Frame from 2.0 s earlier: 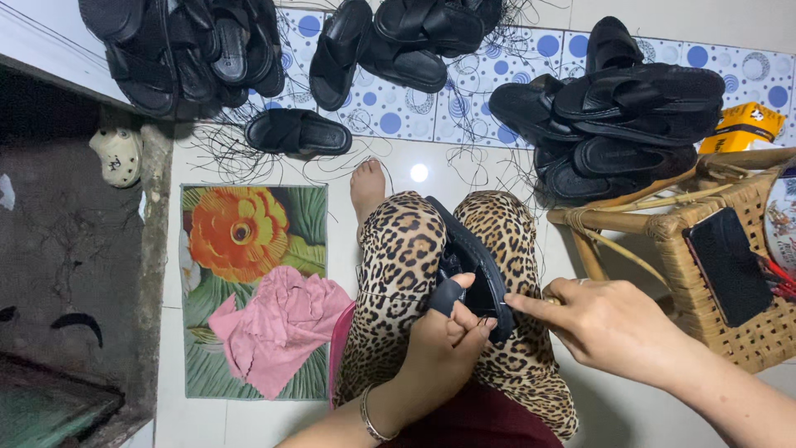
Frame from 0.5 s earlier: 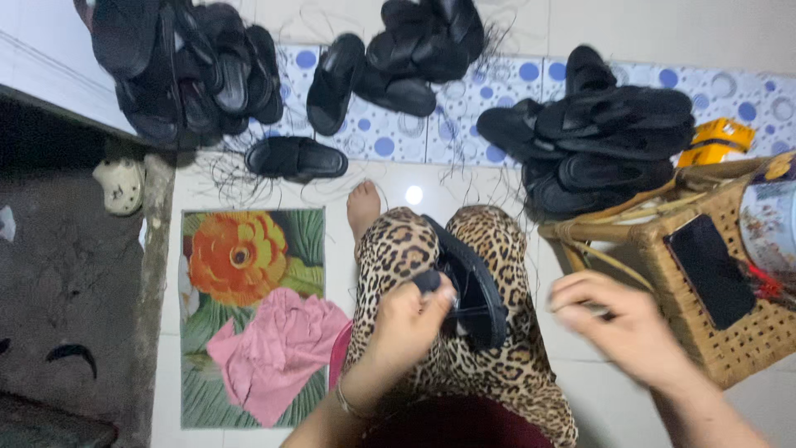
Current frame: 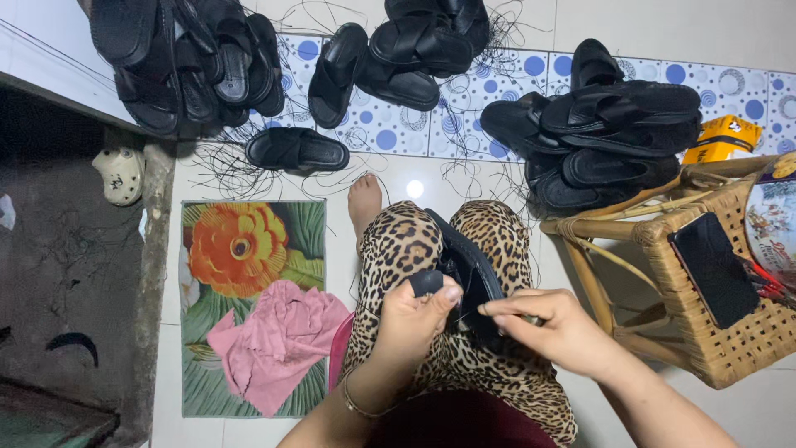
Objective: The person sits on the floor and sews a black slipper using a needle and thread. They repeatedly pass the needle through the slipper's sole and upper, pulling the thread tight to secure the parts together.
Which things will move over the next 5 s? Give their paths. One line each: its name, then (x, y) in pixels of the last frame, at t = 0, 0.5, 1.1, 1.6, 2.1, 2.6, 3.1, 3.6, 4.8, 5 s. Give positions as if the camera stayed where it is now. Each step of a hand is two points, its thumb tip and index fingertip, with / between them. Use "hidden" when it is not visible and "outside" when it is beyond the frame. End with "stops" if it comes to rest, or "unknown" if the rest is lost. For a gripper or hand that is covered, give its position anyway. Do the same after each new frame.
sewing awl needle with thread: (522, 317) (705, 222) (546, 314) (534, 293) (559, 280) (509, 285) (552, 300) (528, 328) (512, 320) (511, 318)
left hand: (458, 291)/(458, 294) (467, 305)/(475, 299) (416, 286)/(423, 273) (394, 244)/(411, 247) (484, 320)/(468, 325) (411, 317)/(423, 331) (307, 303)/(294, 309) (502, 351)/(476, 282) (477, 334)/(482, 332) (481, 330)/(479, 335)
right hand: (497, 321)/(482, 311) (680, 215)/(681, 204) (519, 314)/(520, 318) (508, 277)/(513, 309) (516, 268)/(511, 265) (490, 285)/(486, 255) (551, 321)/(529, 279) (542, 347)/(508, 323) (517, 334)/(505, 308) (525, 340)/(509, 319)

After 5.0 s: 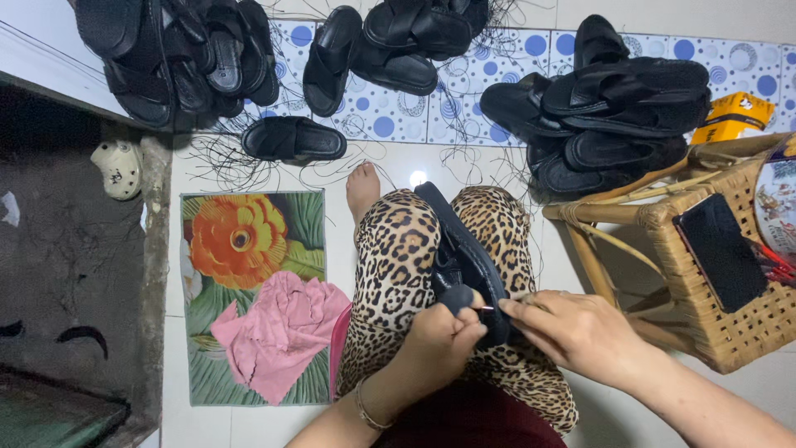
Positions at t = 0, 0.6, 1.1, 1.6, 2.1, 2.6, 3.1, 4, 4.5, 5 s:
sewing awl needle with thread: (510, 307) (552, 317) (544, 330) (514, 322) (550, 299) (540, 280) (548, 286) (518, 297) (506, 297) (506, 299)
left hand: (479, 319)/(477, 325) (479, 311)/(475, 273) (479, 313)/(459, 316) (470, 305)/(460, 313) (435, 302)/(451, 318) (358, 250)/(355, 275) (317, 273)/(332, 280) (493, 322)/(473, 262) (452, 313)/(464, 299) (432, 292)/(442, 289)
right hand: (523, 329)/(508, 308) (533, 323)/(534, 330) (520, 336)/(522, 344) (502, 311)/(497, 313) (532, 295)/(525, 257) (525, 268)/(522, 294) (546, 305)/(522, 263) (549, 322)/(505, 299) (516, 310)/(502, 292) (514, 312)/(500, 293)

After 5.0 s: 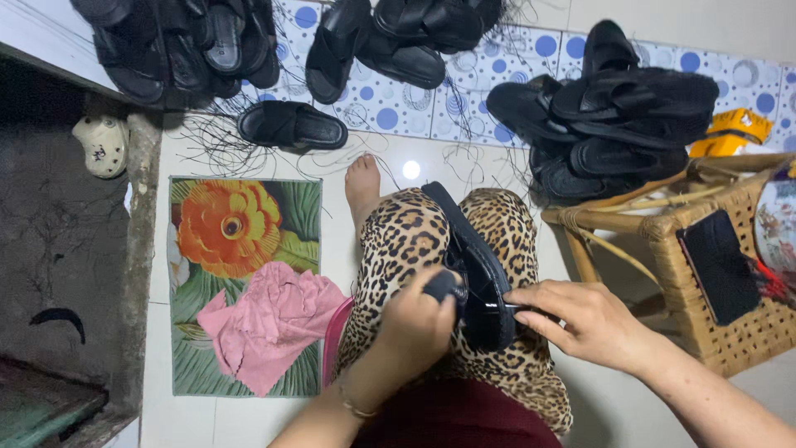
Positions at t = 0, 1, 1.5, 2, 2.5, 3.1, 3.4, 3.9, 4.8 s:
sewing awl needle with thread: (512, 306) (515, 306) (570, 305) (556, 302) (546, 332) (683, 251) (673, 252) (542, 306) (546, 286)
left hand: (438, 296)/(449, 293) (491, 321)/(487, 317) (477, 299)/(479, 266) (486, 302)/(451, 325) (465, 301)/(453, 312) (483, 309)/(456, 322) (363, 273)/(357, 298) (493, 357)/(456, 364) (480, 297)/(452, 316)
right hand: (520, 320)/(507, 299) (534, 327)/(514, 307) (559, 321)/(542, 293) (540, 308)/(539, 322) (519, 337)/(505, 334) (660, 232)/(667, 230) (653, 239)/(661, 239) (516, 306)/(513, 298) (526, 283)/(534, 296)

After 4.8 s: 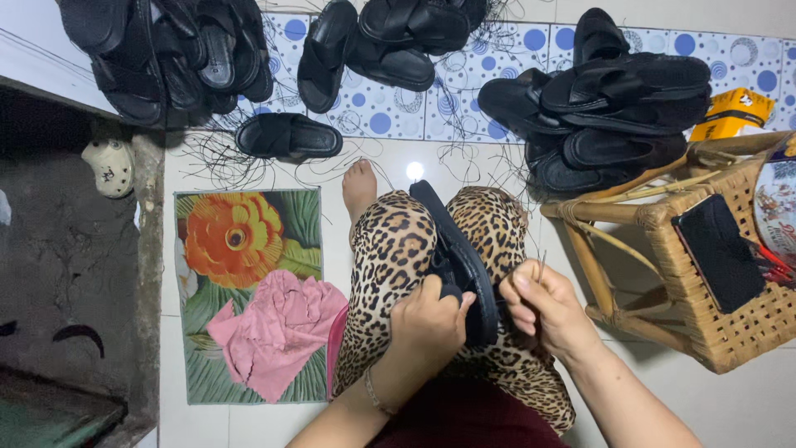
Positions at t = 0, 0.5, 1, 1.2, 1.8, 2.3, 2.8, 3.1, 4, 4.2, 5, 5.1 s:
sewing awl needle with thread: (537, 281) (526, 311) (521, 298) (515, 300) (523, 295) (505, 296) (504, 297) (503, 296) (497, 318) (494, 321) (543, 298) (531, 311)
left hand: (473, 295)/(447, 315) (479, 337)/(469, 327) (342, 265)/(331, 262) (462, 310)/(442, 273) (501, 318)/(471, 278) (496, 319)/(470, 272) (480, 336)/(479, 321) (454, 304)/(457, 298) (475, 356)/(477, 353) (464, 325)/(471, 314) (504, 345)/(474, 281) (516, 350)/(474, 275)
right hand: (517, 280)/(526, 292) (503, 315)/(498, 315) (537, 319)/(507, 285) (531, 322)/(502, 293) (554, 314)/(506, 292) (508, 307)/(506, 298) (512, 310)/(510, 296) (511, 309)/(509, 293) (508, 337)/(511, 326) (505, 336)/(505, 323) (549, 324)/(528, 285) (537, 323)/(516, 284)

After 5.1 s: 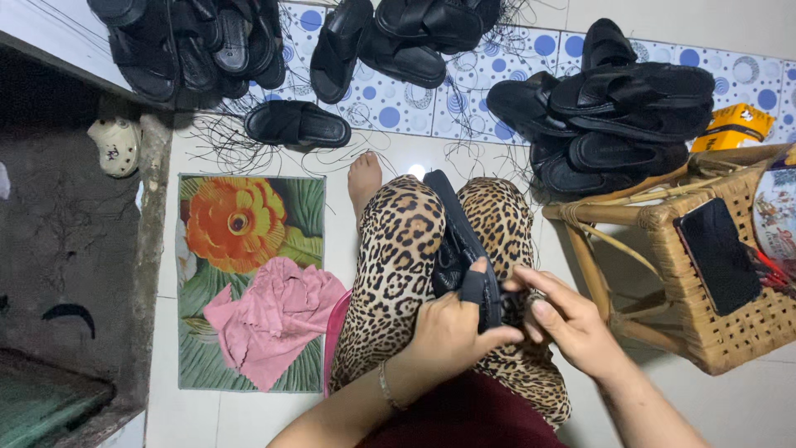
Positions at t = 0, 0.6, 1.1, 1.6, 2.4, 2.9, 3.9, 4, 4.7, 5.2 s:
black cross-strap slipper: (464, 254) (461, 255) (464, 265) (464, 265) (464, 262) (462, 260) (460, 260) (460, 260) (450, 276) (447, 275)
sewing awl needle with thread: (534, 295) (592, 348) (687, 338) (522, 308) (530, 300) (533, 294) (569, 307) (550, 315) (459, 325) (450, 329)
left hand: (516, 334)/(478, 260) (503, 321)/(489, 259) (409, 311)/(406, 307) (400, 306)/(418, 316) (472, 317)/(469, 304) (473, 301)/(452, 319) (439, 328)/(400, 338) (506, 354)/(451, 344) (433, 350)/(396, 364) (440, 355)/(410, 354)
right hand: (539, 306)/(520, 268) (600, 329)/(581, 349) (696, 310)/(674, 310) (498, 310)/(495, 296) (501, 298)/(503, 297) (507, 292)/(516, 298) (563, 309)/(574, 263) (541, 328)/(544, 281) (468, 344)/(443, 316) (457, 341)/(436, 319)

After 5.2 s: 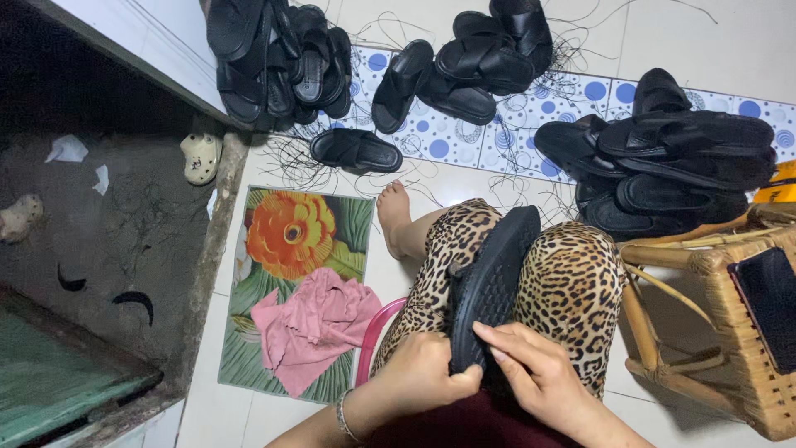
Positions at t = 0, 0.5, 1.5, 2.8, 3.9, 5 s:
black cross-strap slipper: (490, 290) (492, 289) (490, 296) (497, 286) (488, 271) (494, 280)
sewing awl needle with thread: (490, 339) (494, 341) (503, 341) (524, 354) hidden (570, 374)
left hand: (477, 368)/(447, 365) (489, 376)/(459, 366) (441, 369)/(436, 367) (511, 358)/(486, 297) (491, 350)/(488, 306) (517, 361)/(483, 286)
right hand: (497, 352)/(478, 327) (494, 354)/(487, 344) (509, 361)/(505, 330) (543, 379)/(516, 337) outside (546, 365)/(544, 368)

